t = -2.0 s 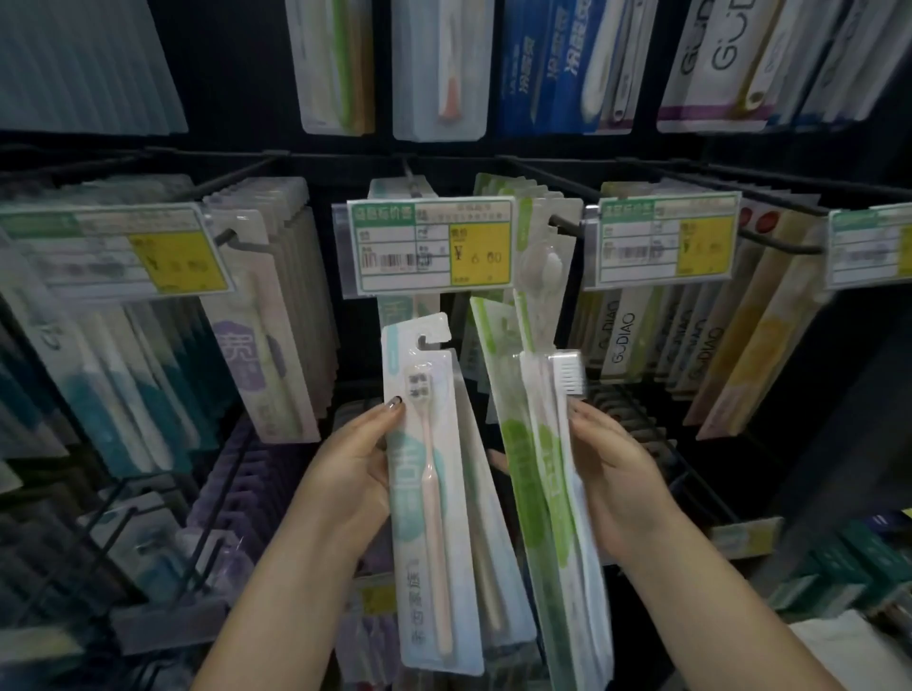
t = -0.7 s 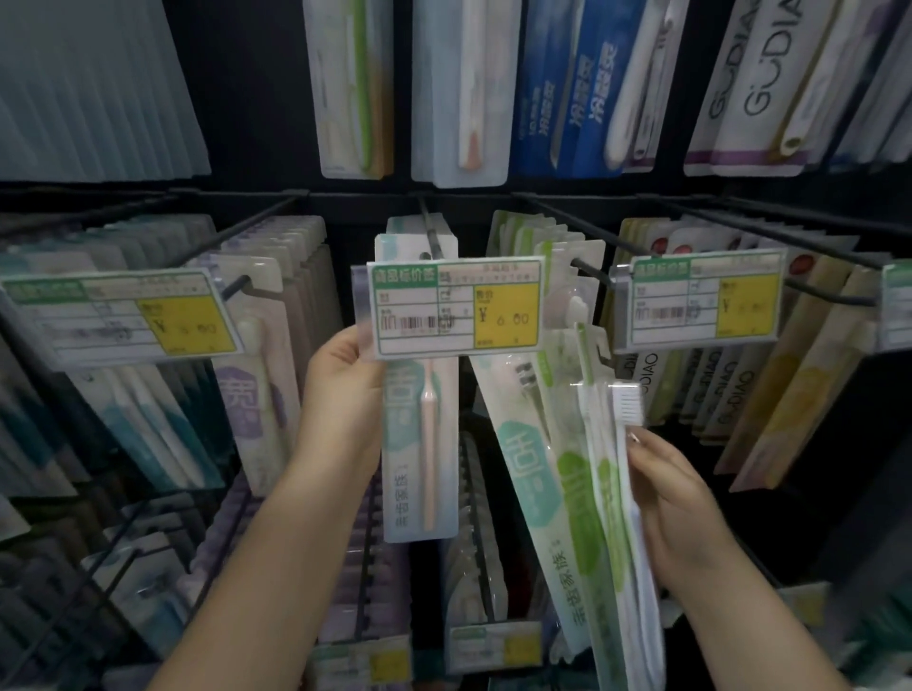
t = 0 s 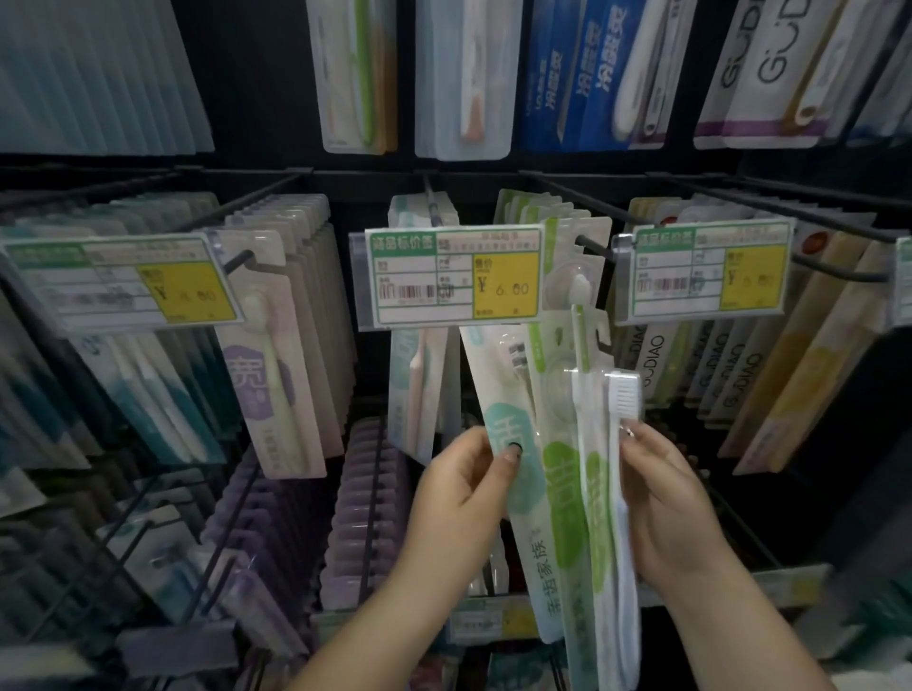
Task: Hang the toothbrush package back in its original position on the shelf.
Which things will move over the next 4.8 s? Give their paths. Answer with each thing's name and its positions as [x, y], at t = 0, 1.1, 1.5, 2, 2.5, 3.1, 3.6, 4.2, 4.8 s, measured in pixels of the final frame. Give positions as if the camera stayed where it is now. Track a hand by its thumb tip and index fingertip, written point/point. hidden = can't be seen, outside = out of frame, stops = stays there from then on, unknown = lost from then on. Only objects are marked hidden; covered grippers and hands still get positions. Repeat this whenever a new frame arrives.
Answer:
teal-label pink toothbrush pack: [519, 473] [439, 402] [429, 356] stops
green-label toothbrush pack: [563, 492] [576, 491] [556, 490] [557, 402] [572, 376] [546, 400] hidden hidden hidden
green-label toothbrush pack: [606, 499] [621, 498] [605, 506] [656, 510] [672, 503] [609, 406] [585, 370] [578, 365] [578, 365]
GUDIAO green toothbrush pack: [656, 342] [656, 342] [656, 342] [656, 342] [656, 342] [656, 342] [656, 342] [656, 342] [674, 329]
left hand: [520, 439]/[535, 445] [418, 392]/[431, 405] [544, 463]/[553, 467] [537, 374]/[548, 397] [557, 358]/[561, 385] [547, 352]/[556, 348] [528, 365]/[516, 324] [684, 371]/[672, 335] [680, 283]/[689, 288]
right hand: [631, 460]/[580, 420] [616, 433]/[598, 424] [608, 429]/[579, 424] [698, 450]/[626, 406] [696, 429]/[648, 418] [613, 335]/[586, 339] [619, 354]/[593, 345] [775, 410]/[757, 386] [792, 419]/[785, 406]

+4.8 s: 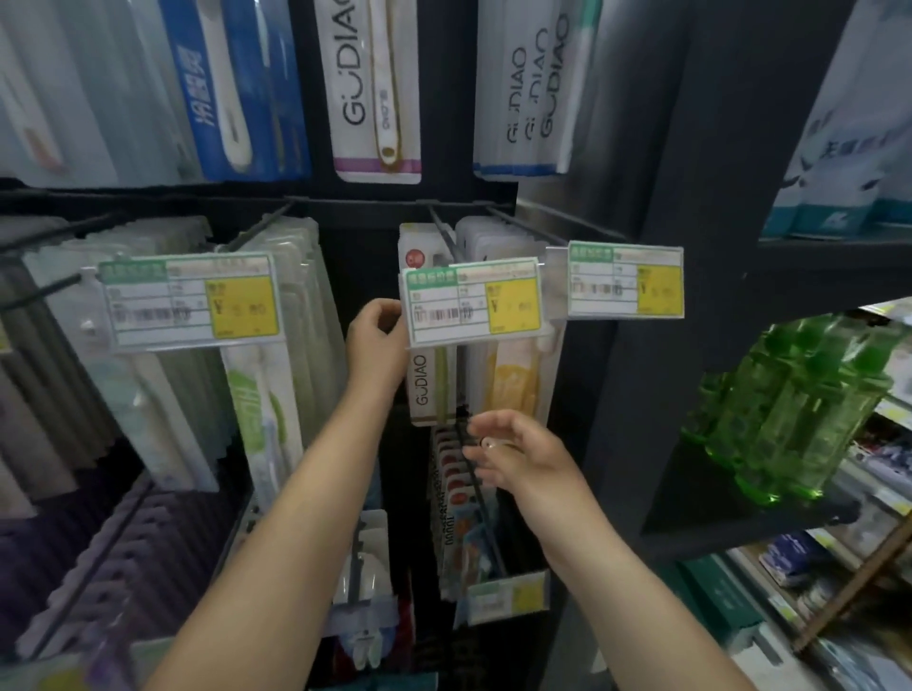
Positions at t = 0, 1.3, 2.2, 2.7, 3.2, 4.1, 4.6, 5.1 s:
GUDIAO green toothbrush pack: [430, 349] [417, 443] [456, 484] [495, 494] [531, 467] [587, 483] [635, 493] [732, 477]
GUDIAO pink toothbrush pack: hidden [460, 452] [493, 502] [529, 520] [537, 489] [551, 438] [594, 447] [563, 466]
yellow toothbrush pack: [516, 363] [516, 363] hidden hidden hidden [527, 411] [537, 430] [550, 466]
left hand: [418, 305]/[416, 310] [425, 347]/[442, 348] [448, 404]/[462, 400] [487, 430]/[507, 431] [522, 395]/[538, 392] [528, 373]/[520, 390] [537, 383]/[539, 395] [552, 428]/[564, 431]
right hand: [481, 434]/[464, 422] [459, 396]/[452, 367] [492, 433]/[475, 418] [524, 455]/[537, 444] [509, 444]/[521, 430] [558, 471]/[562, 446] [610, 486]/[611, 463] [700, 441]/[700, 439]

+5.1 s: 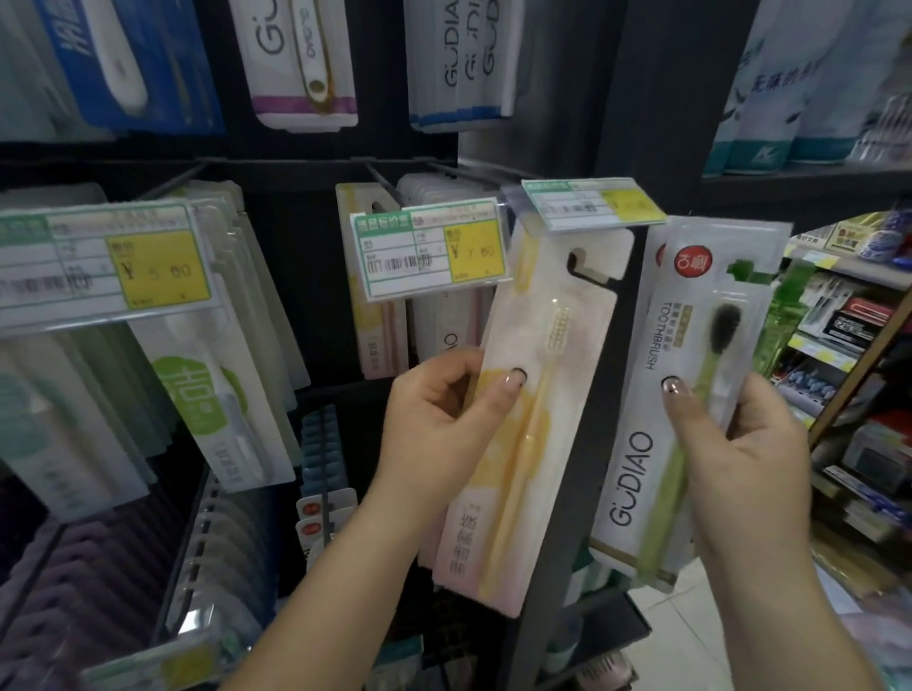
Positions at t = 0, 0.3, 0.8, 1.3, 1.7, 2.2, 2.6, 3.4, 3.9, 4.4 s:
GUDIAO green toothbrush pack: [687, 406] [658, 419] [535, 495] [461, 479] [462, 469] [509, 454] [513, 450] [485, 446] [499, 449] [494, 451]
GUDIAO pink toothbrush pack: [534, 415] [516, 428] [487, 452] [421, 470] [419, 468] [462, 449] [467, 444] [444, 439] [459, 440] [453, 441]
yellow toothbrush pack: [524, 413] [454, 463] [344, 431] [374, 459] [348, 452] [354, 327] [380, 330] [364, 217] hidden hidden
yellow toothbrush pack: [453, 477] [425, 462] [395, 446] [400, 451] [375, 439] [415, 417] [421, 413] [380, 396] [381, 341] [381, 323]
left hand: [523, 376]/[533, 379] [438, 408]/[454, 420] [326, 385]/[342, 392] [355, 398]/[386, 393] [334, 388]/[370, 381] [338, 280]/[361, 293] [371, 290]/[390, 297] [357, 351]/[383, 371] [373, 313]/[392, 314] [423, 383]/[418, 367]
right hand: [660, 374]/[661, 372] [635, 397]/[630, 388] [509, 471]/[516, 435] [462, 476]/[426, 437] [463, 472]/[433, 439] [514, 495]/[484, 437] [516, 488]/[486, 438] [489, 471]/[462, 424] [513, 482]/[479, 433] [500, 454]/[469, 420]

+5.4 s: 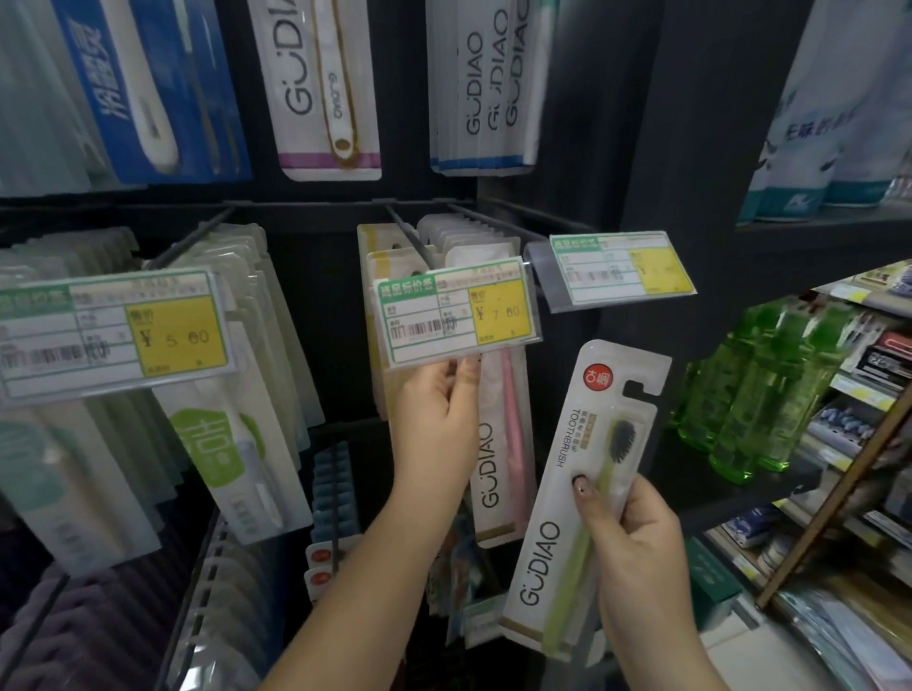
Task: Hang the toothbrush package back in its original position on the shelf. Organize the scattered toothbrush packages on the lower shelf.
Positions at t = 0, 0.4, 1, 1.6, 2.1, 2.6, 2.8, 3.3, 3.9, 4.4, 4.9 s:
GUDIAO green toothbrush pack: [584, 499] [562, 498] [519, 429] [509, 418] [505, 416] [499, 393] [499, 379] stops
GUDIAO pink toothbrush pack: [499, 413] [498, 403] [480, 440] hidden hidden hidden hidden hidden hidden hidden hidden
blue twin toothbrush pack: hidden hidden hidden hidden hidden hidden hidden [350, 641] [350, 641] [349, 646] outside
left hand: [474, 347]/[491, 381] [496, 343]/[510, 354] [481, 349]/[494, 363] [474, 351]/[487, 365] [492, 359]/[499, 345] [484, 383]/[491, 361] [467, 410]/[460, 365] [323, 591]/[336, 545] outside [312, 643]/[324, 624] [316, 682]/[327, 674]
right hand: [572, 479]/[563, 465] [558, 483]/[540, 455] [506, 378]/[489, 360] [492, 375]/[494, 368] [506, 357]/[499, 354] [504, 402]/[514, 356] [503, 435]/[540, 369] [535, 595]/[534, 522] outside [372, 628]/[373, 597] [380, 661]/[358, 652]

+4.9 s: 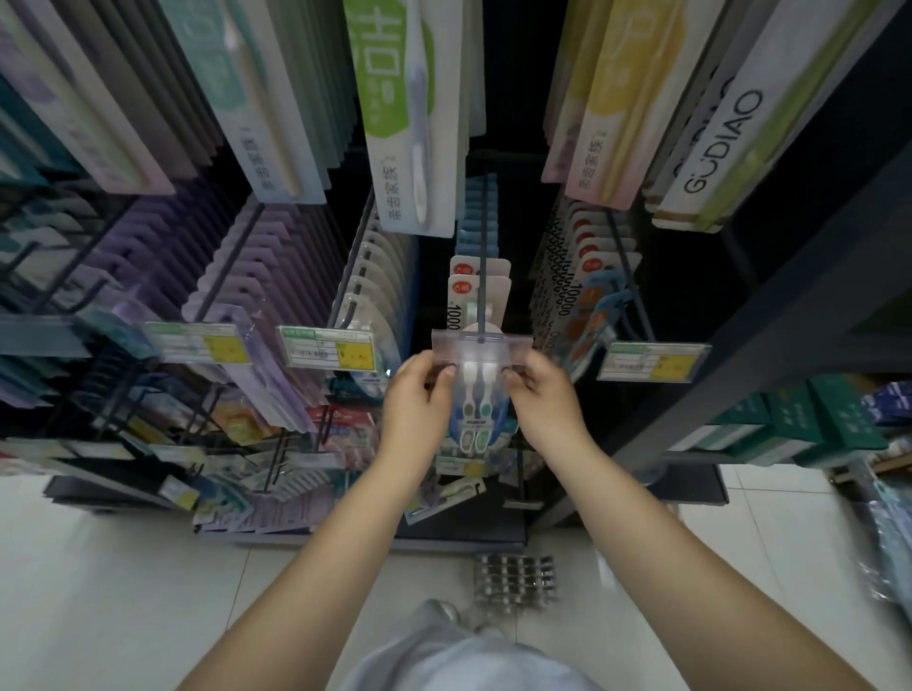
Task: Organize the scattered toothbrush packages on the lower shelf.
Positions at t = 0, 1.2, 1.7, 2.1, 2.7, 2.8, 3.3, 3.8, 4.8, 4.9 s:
blue twin toothbrush pack: [479, 392] [365, 422] [363, 404] [364, 381] stops
GUDIAO 10000 twin toothbrush pack: [477, 306] [477, 306] [477, 306] [477, 306] [477, 306] [471, 326] [475, 372] [500, 409] [549, 418] [551, 420]
GUDIAO 10000 twin toothbrush pack: [479, 268] [479, 268] [479, 268] [479, 268] [479, 268] [479, 268] [479, 268] [479, 268] [473, 352] [473, 368]
left hand: [448, 366]/[457, 364] [321, 389]/[324, 376] [328, 363]/[330, 353] [332, 359]/[331, 351] [453, 370]/[443, 337] [453, 350]/[437, 304] [453, 351]/[464, 347] [440, 358]/[457, 348] [454, 309]/[461, 307] [452, 327]/[461, 318]
right hand: [505, 370]/[487, 356] [377, 382]/[360, 373] [383, 362]/[368, 354] [390, 360]/[389, 353] [522, 308]/[510, 301] [516, 312]/[504, 304] [493, 347]/[485, 337] [523, 378]/[508, 373] [572, 387]/[563, 378] [576, 389]/[566, 381]

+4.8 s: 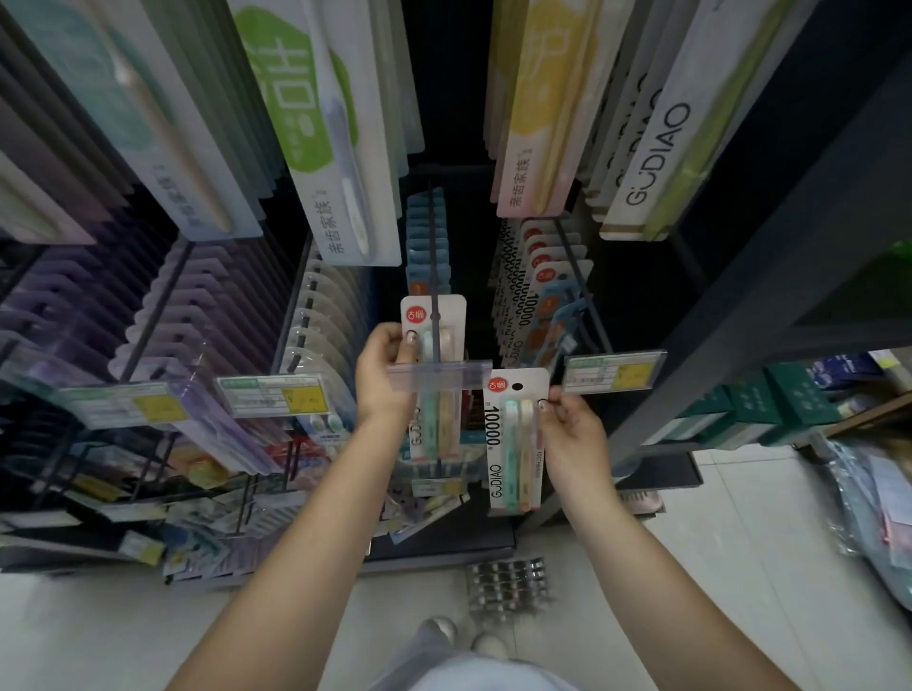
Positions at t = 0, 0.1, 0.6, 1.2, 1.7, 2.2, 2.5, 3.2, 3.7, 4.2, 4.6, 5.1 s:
GUDIAO 10000 twin toothbrush pack: [516, 439] [518, 440] [533, 451] [531, 472] [555, 489] [531, 507] [565, 519] [574, 508] [628, 504] [621, 505] [602, 504] [594, 498]
GUDIAO 10000 twin toothbrush pack: [433, 378] [435, 394] [438, 467] [498, 465] [530, 469] [514, 462] [540, 474] [554, 466] [608, 454] [605, 465] [580, 464] [568, 461]
blue children's toothbrush pack: [553, 335] [553, 335] [553, 335] [553, 335] [553, 335] [553, 335] [555, 334] [557, 345] [549, 396] [528, 438] [417, 421] [415, 356]
left hand: [410, 332]/[417, 331] [410, 351]/[418, 342] [424, 402]/[434, 395] [488, 404]/[500, 409] [505, 407]/[517, 405] [498, 407]/[506, 404] [548, 338]/[539, 328] [554, 324]/[560, 323] [554, 349]/[562, 343] [537, 388]/[545, 386] [401, 374]/[406, 380] [400, 302]/[409, 315]
right hand: [538, 400]/[527, 393] [541, 402]/[531, 396] [554, 405]/[540, 395] [533, 413]/[527, 403] [524, 431]/[534, 423] [505, 432]/[515, 406] [534, 446]/[548, 426] [566, 418]/[577, 405] [603, 424]/[620, 415] [598, 433]/[614, 419] [577, 435]/[597, 431] [569, 436]/[586, 422]

